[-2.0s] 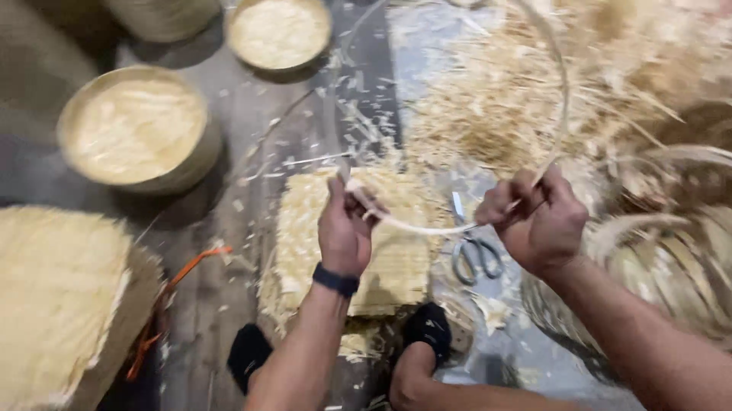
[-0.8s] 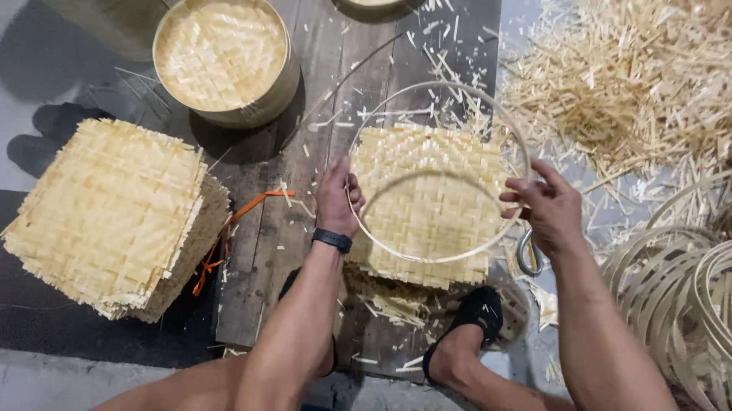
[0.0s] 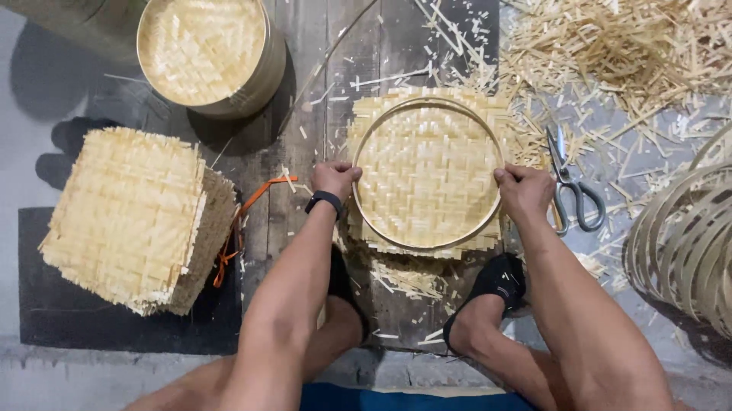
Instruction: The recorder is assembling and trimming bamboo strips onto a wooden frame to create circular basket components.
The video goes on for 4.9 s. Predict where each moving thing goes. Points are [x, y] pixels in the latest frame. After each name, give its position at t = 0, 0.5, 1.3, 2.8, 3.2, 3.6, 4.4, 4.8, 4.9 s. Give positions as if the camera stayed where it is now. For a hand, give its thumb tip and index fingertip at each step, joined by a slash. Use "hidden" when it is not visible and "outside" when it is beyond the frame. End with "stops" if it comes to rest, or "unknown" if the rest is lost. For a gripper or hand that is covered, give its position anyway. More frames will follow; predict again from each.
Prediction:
thin bamboo hoop: [428, 174] [430, 177] [445, 148] [426, 170] [426, 170] [436, 183] [430, 185] stops
woven bamboo mat: [428, 174] [428, 174] [445, 151] [427, 167] [427, 167] [436, 188] [430, 184] stops
round wooden mold: hidden hidden hidden hidden hidden [428, 164] [426, 190] stops
metal scissors: [567, 183] [567, 183] [567, 183] [567, 183] [567, 183] [567, 183] [549, 197] [501, 173] [502, 174]
left hand: [358, 171]/[350, 167] [358, 170]/[355, 169] [430, 84]/[432, 89] [317, 142]/[317, 156] [333, 148]/[341, 163] [307, 139]/[344, 148] [473, 180]/[429, 134] [466, 195]/[439, 145] [465, 197]/[438, 147]
right hand: [498, 172]/[507, 165] [500, 175]/[508, 172] [392, 231]/[398, 192] [604, 125]/[620, 149] [509, 171]/[507, 179] [538, 155]/[497, 165] [538, 225]/[549, 225] [503, 197]/[524, 185] [507, 200]/[526, 191]

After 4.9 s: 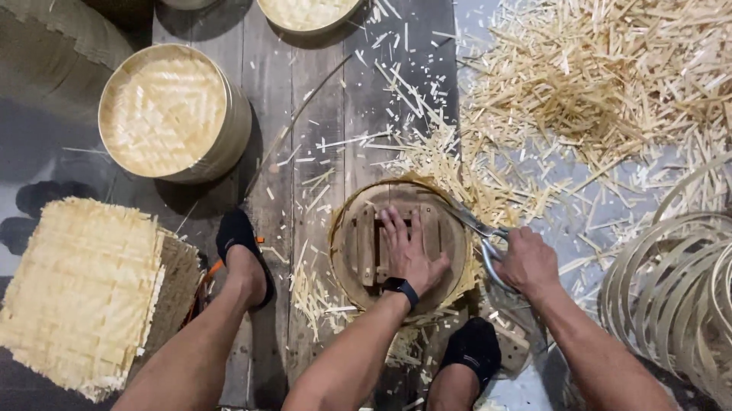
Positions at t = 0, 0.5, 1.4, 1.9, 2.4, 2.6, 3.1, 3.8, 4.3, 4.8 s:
metal scissors: [480, 232] [496, 239] [497, 225] [481, 227] [473, 222] [468, 227] [468, 225] [480, 233] [471, 223] [472, 244]
left hand: [445, 257]/[413, 208] [438, 277]/[429, 223] [431, 274]/[398, 237] [428, 294]/[406, 239] [413, 309]/[412, 253] [402, 314]/[410, 260] [375, 295]/[407, 267] [425, 282]/[408, 223] [414, 298]/[418, 237] [439, 250]/[386, 233]
right hand: [490, 257]/[511, 245] [500, 247]/[518, 244] [497, 245]/[516, 238] [485, 246]/[505, 239] [474, 239]/[497, 227] [483, 236]/[498, 234] [485, 244]/[500, 234] [484, 246]/[505, 240] [472, 237]/[498, 228] [473, 258]/[501, 248]

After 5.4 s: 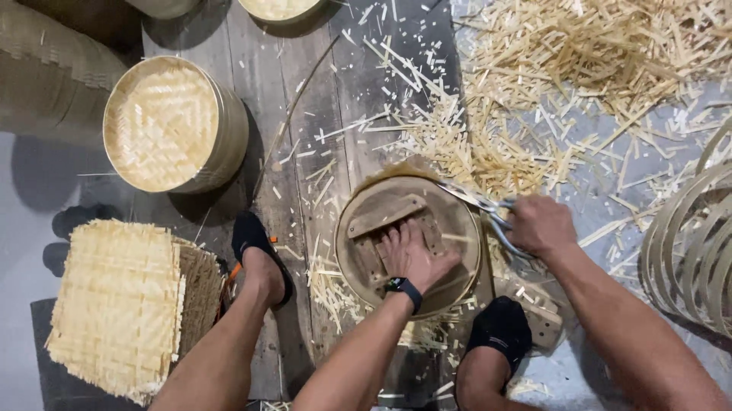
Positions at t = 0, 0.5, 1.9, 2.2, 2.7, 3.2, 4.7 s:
thin bamboo hoop: [408, 247] [410, 244] [407, 259] [408, 250] [412, 260] [412, 263] [425, 239]
round wooden mold: [408, 245] [410, 243] [407, 259] [408, 250] [412, 260] [414, 264] [425, 239]
metal scissors: [487, 207] [503, 205] [513, 205] [478, 194] [483, 211] [566, 192] [566, 192]
left hand: [457, 251]/[409, 215] [449, 275]/[421, 224] [435, 275]/[403, 229] [453, 261]/[408, 209] [449, 297]/[436, 229] [435, 197]/[434, 186] [381, 296]/[373, 293]
right hand: [505, 218]/[519, 210] [502, 222]/[531, 223] [512, 223]/[536, 212] [492, 220]/[510, 204] [500, 231]/[517, 220] [507, 238]/[522, 231] [487, 267]/[490, 269]

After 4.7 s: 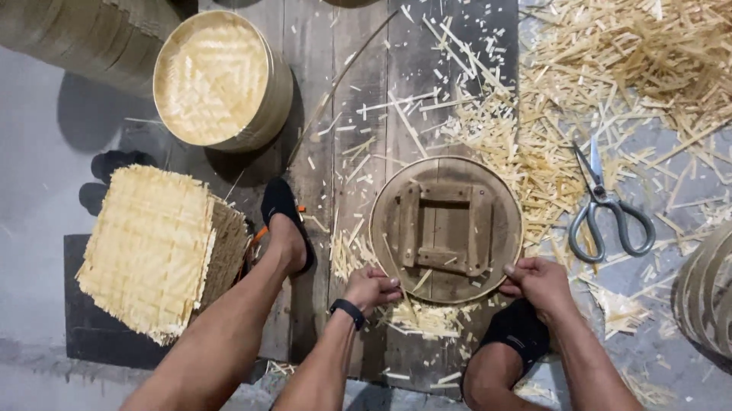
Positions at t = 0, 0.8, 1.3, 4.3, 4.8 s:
thin bamboo hoop: [446, 231] [455, 180] [388, 176] [226, 69] [226, 69]
woven bamboo mat: hidden [452, 172] [388, 176] [227, 70] [227, 70]
round wooden mold: [446, 231] [464, 207] [481, 247] [421, 214] [421, 214]
woven bamboo mat: [149, 251] [149, 251] [149, 251] [128, 254] [142, 249]
left hand: [394, 281]/[386, 277] [406, 234]/[397, 206] [293, 133]/[305, 156] [196, 271]/[187, 277] [212, 282]/[197, 284]
right hand: [506, 266]/[509, 269] [515, 184]/[481, 170] [527, 242]/[502, 227] [520, 275]/[513, 273] unknown

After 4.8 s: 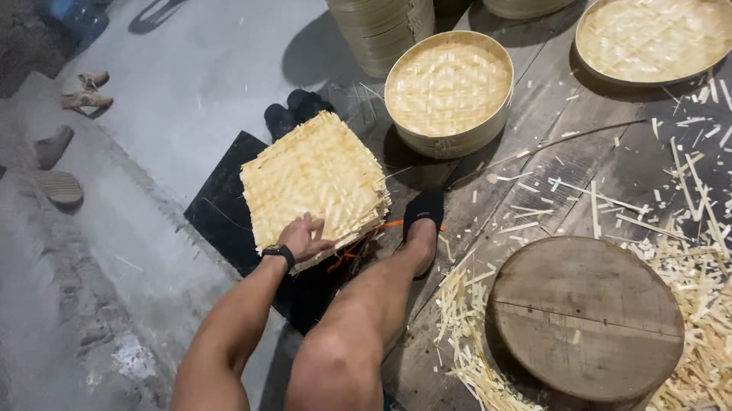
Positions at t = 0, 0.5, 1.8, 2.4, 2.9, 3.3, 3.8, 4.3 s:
woven bamboo mat: [312, 185] [401, 64] [609, 313] [596, 316] [595, 327] [591, 322] stops
left hand: [330, 243]/[316, 236] [360, 141]/[372, 122] [517, 275]/[510, 270] [505, 277]/[493, 264] [547, 365]/[584, 328] [546, 381]/[579, 324] [545, 388]/[574, 330] [627, 269]/[676, 286]

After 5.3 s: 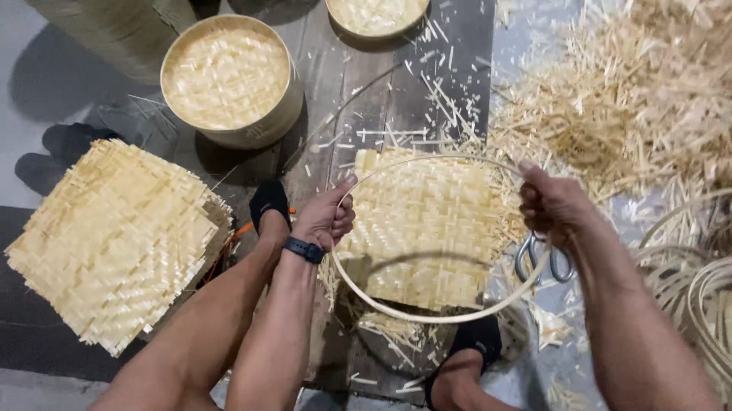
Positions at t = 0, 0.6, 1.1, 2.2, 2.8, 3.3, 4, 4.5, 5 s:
woven bamboo mat: [421, 228] [421, 228] [421, 228] [421, 228] [435, 218] [426, 237] [403, 195] [407, 240] [421, 257]
thin bamboo hoop: [441, 237] [435, 208] [415, 222] [420, 224] [433, 226] [425, 241] [403, 196] [407, 241] [421, 255]
left hand: [352, 178]/[344, 202] [337, 181]/[350, 195] [349, 211]/[347, 200] [354, 212]/[350, 205] [424, 163]/[422, 163] [418, 167]/[411, 177] [314, 163]/[311, 169] [330, 204]/[335, 210] [349, 199]/[362, 210]
right hand: [523, 161]/[535, 194] [526, 177]/[521, 196] [480, 227]/[484, 220] [484, 225]/[489, 223] [381, 280]/[387, 245] [454, 172]/[452, 176] [624, 221]/[614, 229] [485, 231]/[464, 237] [503, 258]/[485, 252]

